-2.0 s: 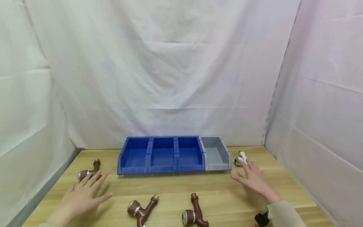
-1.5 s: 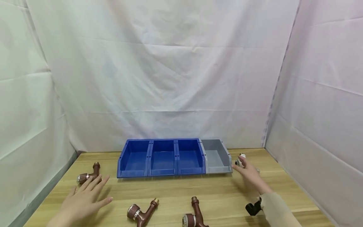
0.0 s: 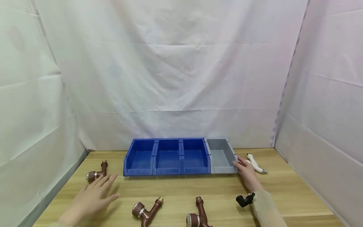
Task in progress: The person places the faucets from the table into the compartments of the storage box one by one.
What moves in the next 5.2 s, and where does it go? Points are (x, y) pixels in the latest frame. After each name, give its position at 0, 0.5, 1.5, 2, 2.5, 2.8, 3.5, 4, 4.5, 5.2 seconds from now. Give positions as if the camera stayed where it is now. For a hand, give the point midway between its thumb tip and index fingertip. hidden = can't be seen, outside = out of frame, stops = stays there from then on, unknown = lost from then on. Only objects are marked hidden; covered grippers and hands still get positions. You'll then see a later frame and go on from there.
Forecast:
left hand: (117, 186) (119, 186) (115, 178) (112, 173) (108, 173) (107, 172) (106, 173) (104, 175) (105, 176) unknown

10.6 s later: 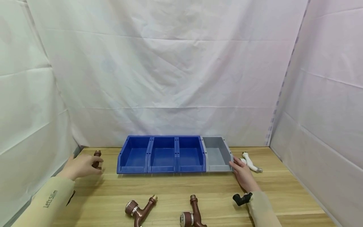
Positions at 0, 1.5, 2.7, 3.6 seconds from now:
brown faucet: (96, 162) (99, 155) (103, 151) (109, 148)
left hand: (101, 168) (106, 161) (110, 157) (115, 152)

